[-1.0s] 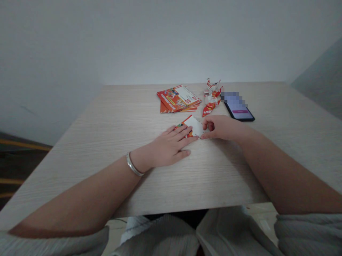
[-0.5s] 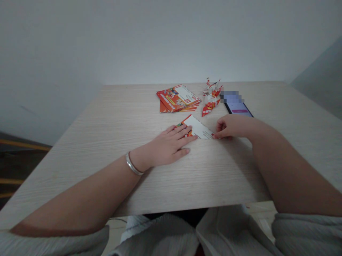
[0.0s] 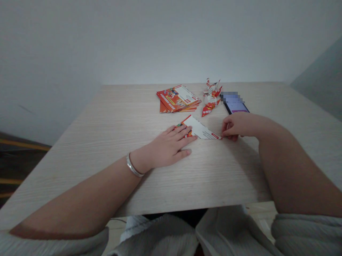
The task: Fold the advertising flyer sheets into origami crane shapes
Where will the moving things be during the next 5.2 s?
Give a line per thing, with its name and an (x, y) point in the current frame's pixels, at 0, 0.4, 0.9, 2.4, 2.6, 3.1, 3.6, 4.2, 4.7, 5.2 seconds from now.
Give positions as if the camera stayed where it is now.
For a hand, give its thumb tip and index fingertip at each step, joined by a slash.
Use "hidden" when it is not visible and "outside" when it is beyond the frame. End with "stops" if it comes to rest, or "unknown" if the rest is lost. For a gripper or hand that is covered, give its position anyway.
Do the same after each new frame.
colorful square flyer sheet: (195, 128) (190, 124) (189, 125) (188, 123) (188, 125) (189, 125) (190, 119) (191, 119) (187, 124) (186, 125)
left hand: (190, 153)/(195, 138) (196, 151)/(196, 134) (184, 147)/(182, 137) (179, 130)/(175, 131) (185, 128)/(179, 130) (184, 126)/(178, 131) (172, 120)/(170, 123) (173, 119)/(172, 123) (181, 131)/(179, 133) (176, 131)/(175, 133)
right hand: (223, 135)/(225, 137) (201, 125)/(199, 127) (200, 127)/(200, 127) (197, 128)/(194, 128) (194, 127)/(191, 127) (197, 126)/(195, 128) (210, 121)/(206, 120) (205, 121)/(202, 117) (191, 130)/(190, 132) (198, 131)/(195, 133)

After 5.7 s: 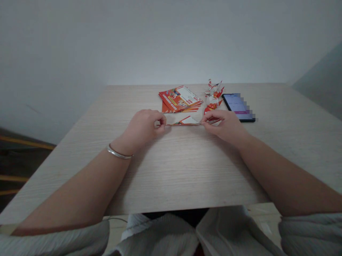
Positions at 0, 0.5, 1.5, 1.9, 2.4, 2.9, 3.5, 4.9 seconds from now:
colorful square flyer sheet: (188, 122) (189, 121) (182, 124) (187, 116) (193, 119) (189, 122) (186, 126) (188, 131)
left hand: (164, 125)/(163, 128) (158, 123)/(160, 124) (170, 118)/(169, 121) (173, 126)/(171, 124) (182, 138)/(180, 137) (188, 140)/(190, 123) (180, 133)/(175, 95) (183, 153)/(186, 128)
right hand: (204, 124)/(203, 126) (206, 122)/(206, 124) (199, 133)/(197, 136) (203, 122)/(201, 124) (192, 129)/(191, 105) (190, 128)/(188, 108) (195, 125)/(191, 101) (200, 138)/(187, 130)

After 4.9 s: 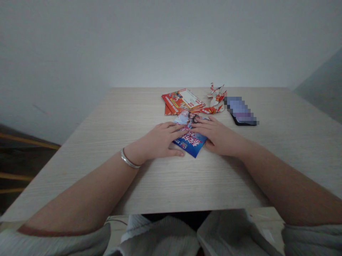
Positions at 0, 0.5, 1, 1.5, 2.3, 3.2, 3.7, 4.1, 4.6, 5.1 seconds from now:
colorful square flyer sheet: (190, 134) (188, 135) (189, 133) (186, 135) (177, 144) (183, 136) stops
left hand: (185, 156)/(189, 131) (186, 152)/(186, 139) (174, 129)/(168, 133) (169, 131)/(168, 130) (176, 131)/(177, 119) (183, 129)/(183, 134) (183, 128)/(185, 129) (184, 126)/(182, 126) stops
right hand: (202, 141)/(189, 134) (198, 142)/(192, 144) (201, 139)/(204, 143) (205, 144)/(199, 145) (194, 152)/(183, 154) (190, 134)/(194, 135) (191, 131)/(190, 128) (190, 131)/(187, 127) stops

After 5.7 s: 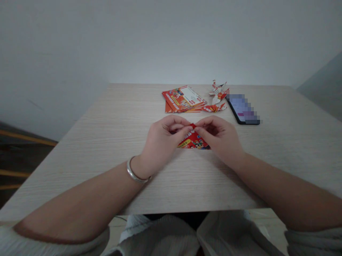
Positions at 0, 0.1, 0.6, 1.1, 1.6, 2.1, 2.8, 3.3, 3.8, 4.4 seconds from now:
colorful square flyer sheet: (193, 139) (194, 139) (194, 141) (195, 140) (193, 137) (191, 135) (193, 137) (197, 138) (201, 135) (202, 136)
left hand: (192, 128)/(189, 128) (193, 129)/(190, 129) (191, 130)/(191, 129) (191, 133)/(192, 127) (191, 129)/(189, 122) (189, 127)/(187, 122) (191, 130)/(189, 125) (189, 134)/(195, 125) (197, 146)/(199, 139) (196, 156)/(199, 146)
right hand: (194, 130)/(194, 129) (194, 129)/(194, 129) (193, 128)/(194, 129) (196, 125)/(196, 128) (196, 126)/(195, 125) (195, 128)/(191, 125) (195, 126)/(194, 126) (196, 121)/(196, 125) (198, 122)/(197, 124) (199, 122)/(198, 124)

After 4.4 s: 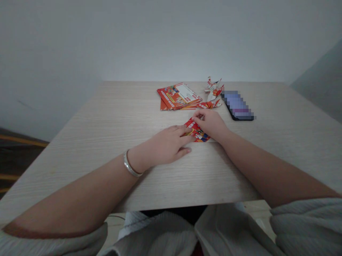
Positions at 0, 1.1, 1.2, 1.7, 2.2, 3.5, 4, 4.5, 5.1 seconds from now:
colorful square flyer sheet: (196, 132) (195, 131) (195, 131) (196, 132) (195, 133) (186, 124) (186, 124) (184, 123) (182, 122)
left hand: (190, 151)/(194, 142) (188, 157)/(199, 143) (188, 157)/(199, 143) (186, 157)/(196, 142) (185, 158)/(193, 142) (168, 137)/(161, 141) (160, 131)/(158, 134) (175, 132)/(180, 130) (177, 126)/(174, 126)
right hand: (194, 118)/(192, 121) (198, 141)/(202, 135) (198, 142)/(202, 135) (207, 145)/(216, 139) (224, 142)/(225, 141) (199, 131)/(197, 136) (199, 131)/(195, 134) (194, 131)/(188, 130) (191, 126)/(189, 127)

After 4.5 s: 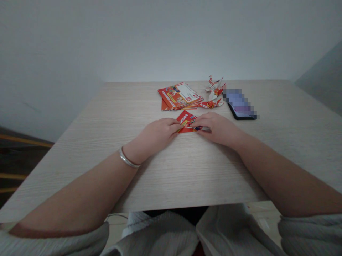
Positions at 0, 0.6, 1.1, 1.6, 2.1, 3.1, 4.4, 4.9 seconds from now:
left hand: (177, 132)/(182, 129) (179, 126)/(177, 126) (186, 126)/(180, 129) (173, 121)/(169, 125) (169, 120)/(168, 122) (172, 127)/(171, 130) (171, 128)/(169, 122) (169, 128)/(171, 125)
right hand: (197, 131)/(190, 130) (194, 125)/(191, 126) (190, 127)/(188, 127) (204, 124)/(200, 124) (213, 117)/(210, 116) (201, 130)/(199, 131) (200, 130)/(197, 123) (201, 131)/(195, 108)

